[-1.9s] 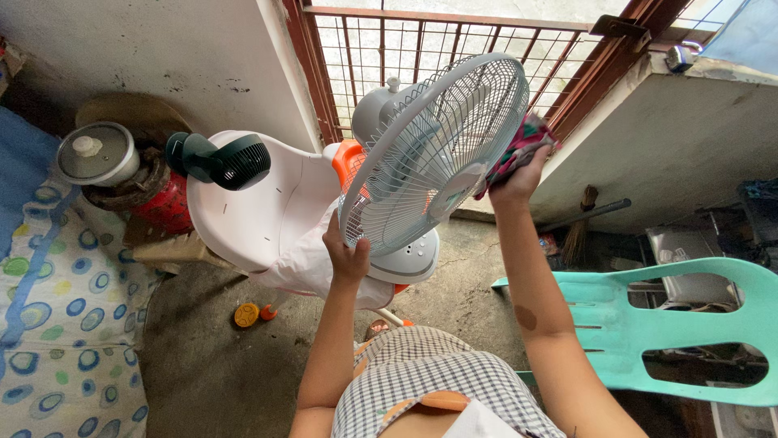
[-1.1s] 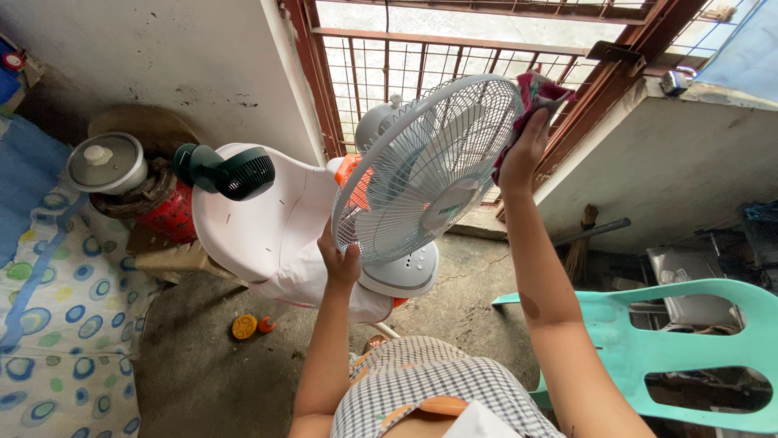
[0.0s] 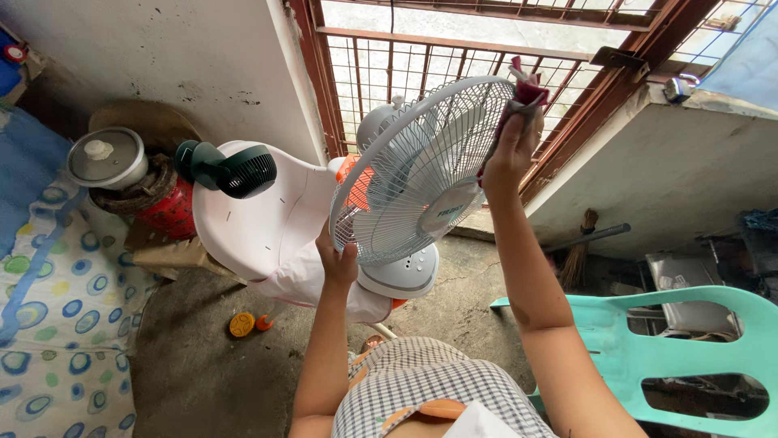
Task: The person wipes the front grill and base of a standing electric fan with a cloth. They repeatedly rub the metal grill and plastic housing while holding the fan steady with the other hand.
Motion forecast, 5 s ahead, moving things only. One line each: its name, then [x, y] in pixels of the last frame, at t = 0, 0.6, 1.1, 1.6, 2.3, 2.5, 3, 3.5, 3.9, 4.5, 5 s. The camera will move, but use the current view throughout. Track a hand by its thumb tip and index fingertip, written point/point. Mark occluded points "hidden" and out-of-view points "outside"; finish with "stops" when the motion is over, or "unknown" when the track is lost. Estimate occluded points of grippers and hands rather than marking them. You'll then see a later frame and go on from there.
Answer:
pink and grey cloth: [519, 109] [518, 97] [476, 95] [474, 83] [422, 126] [450, 97] [417, 146] [430, 122] [410, 159] [400, 157] [395, 194]
right hand: [519, 121]/[522, 93] [529, 103]/[521, 82] [449, 130]/[444, 92] [475, 98]/[460, 76] [393, 163]/[380, 130] [435, 122]/[420, 103] [383, 191]/[374, 157] [401, 155]/[394, 122] [373, 203]/[367, 168] [366, 201]/[356, 165] [356, 234]/[350, 200]

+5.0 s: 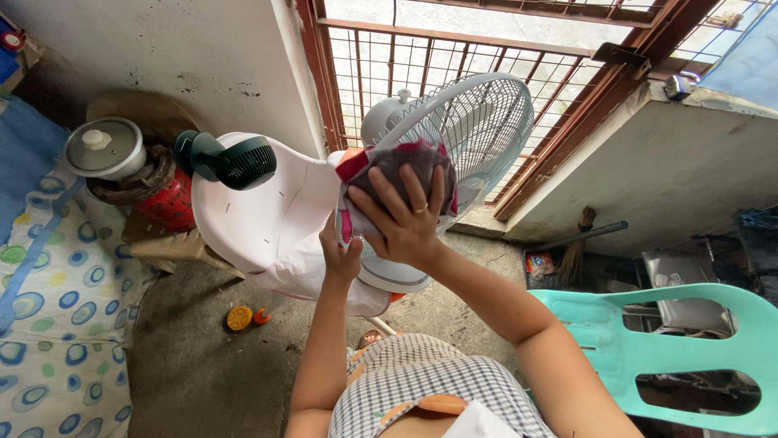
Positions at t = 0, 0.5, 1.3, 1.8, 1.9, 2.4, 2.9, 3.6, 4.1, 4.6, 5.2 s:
pink and grey cloth: [397, 186] [387, 203] [385, 246] [384, 225] [385, 231] [388, 252] [386, 232] [390, 246] [387, 253] [393, 256] [412, 253]
left hand: [357, 239]/[352, 199] [352, 225]/[348, 197] [336, 223]/[356, 202] [329, 223]/[349, 202] [344, 226]/[354, 204] [332, 231]/[353, 199] stops
right hand: [358, 226]/[353, 192] [358, 238]/[345, 212] [362, 270]/[349, 256] [358, 249]/[345, 233] [357, 253]/[344, 238] [368, 268]/[352, 265] [363, 253]/[348, 240] [371, 266]/[359, 257] [365, 270]/[353, 265] [382, 270]/[364, 267] [400, 271]/[385, 266]

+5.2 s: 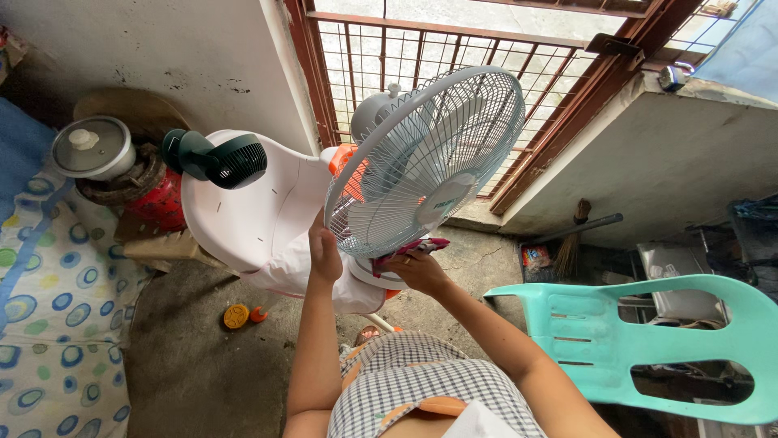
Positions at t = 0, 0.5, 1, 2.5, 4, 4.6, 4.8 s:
pink and grey cloth: [408, 252] [425, 247] [451, 234] [520, 159] [526, 122] [514, 172] [484, 170]
right hand: [397, 270]/[382, 266] [412, 264]/[402, 247] [480, 221]/[456, 207] [536, 163]/[517, 156] [543, 112]/[512, 110] [530, 176]/[530, 143] [469, 182]/[478, 147]

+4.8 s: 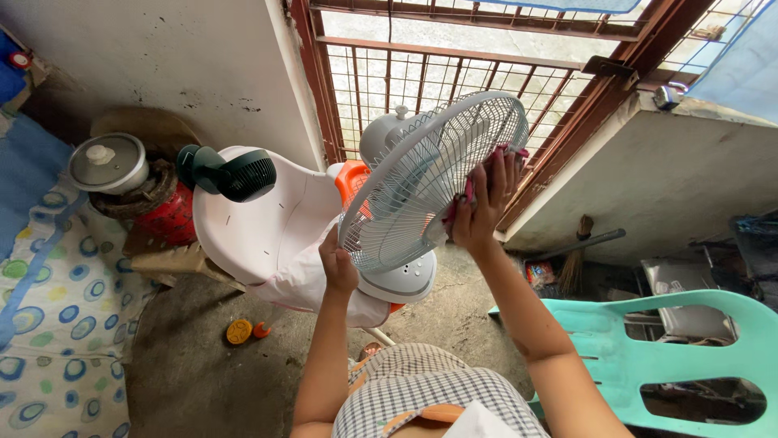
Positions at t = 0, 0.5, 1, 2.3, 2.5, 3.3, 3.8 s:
pink and grey cloth: [486, 186] [521, 129] [516, 167] [494, 152] [520, 139] [525, 129] [449, 157]
right hand: [472, 197]/[480, 165] [534, 114]/[519, 96] [530, 150]/[510, 145] [495, 163]/[499, 127] [530, 140]/[524, 119] [544, 116]/[519, 113] [409, 187]/[406, 153]

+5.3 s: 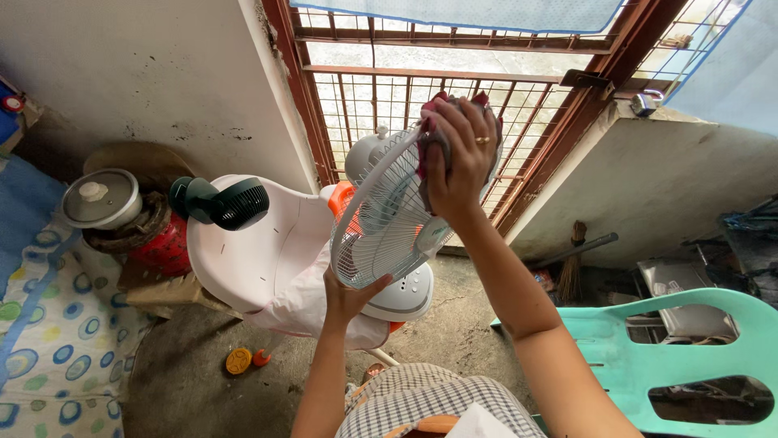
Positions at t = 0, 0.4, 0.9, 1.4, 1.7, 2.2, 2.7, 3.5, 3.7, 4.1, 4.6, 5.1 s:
pink and grey cloth: [452, 140] [391, 227] [431, 146] [399, 186] [372, 247] [429, 145] [421, 159] [425, 142] [455, 132] [415, 167] [391, 198] [453, 142]
left hand: [389, 276]/[368, 248] [384, 278]/[360, 249] [390, 280]/[368, 246] [387, 276]/[363, 244] [378, 274]/[353, 246] [390, 279]/[366, 244] [387, 275]/[367, 244] [386, 277]/[365, 245] [389, 274]/[361, 240] [389, 276]/[363, 243] [388, 280]/[360, 242] [393, 281]/[369, 246]
right hand: [433, 141]/[428, 115] [346, 267]/[336, 242] [419, 137]/[406, 125] [351, 222]/[346, 197] [337, 283]/[318, 267] [415, 142]/[403, 130] [388, 187]/[381, 158] [412, 149]/[401, 132] [459, 103]/[440, 107] [391, 185]/[376, 165] [352, 231]/[346, 205] [452, 129]/[439, 114]

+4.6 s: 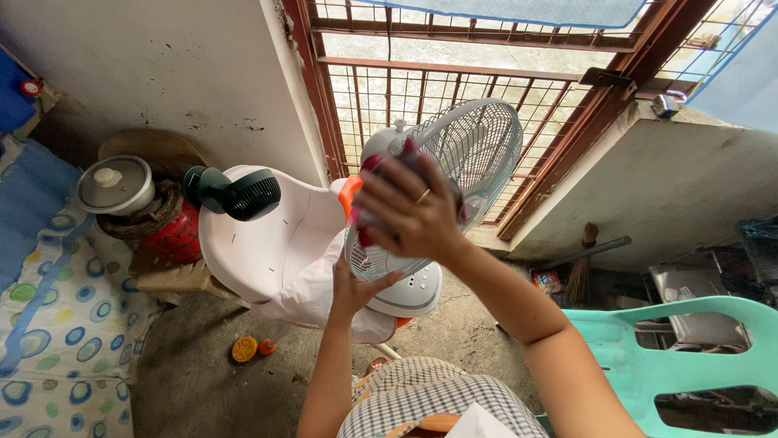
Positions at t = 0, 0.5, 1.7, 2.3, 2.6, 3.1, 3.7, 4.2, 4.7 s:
pink and grey cloth: [405, 191] [471, 136] [435, 214] [483, 158] [502, 158] [441, 176] [505, 134] [473, 162] [434, 178]
right hand: [365, 224]/[359, 197] [470, 122]/[457, 107] [412, 247]/[413, 240] [484, 158]/[478, 122] [515, 143]/[517, 111] [401, 207]/[392, 174] [520, 106]/[501, 97] [483, 153]/[470, 118] [386, 205]/[377, 180]

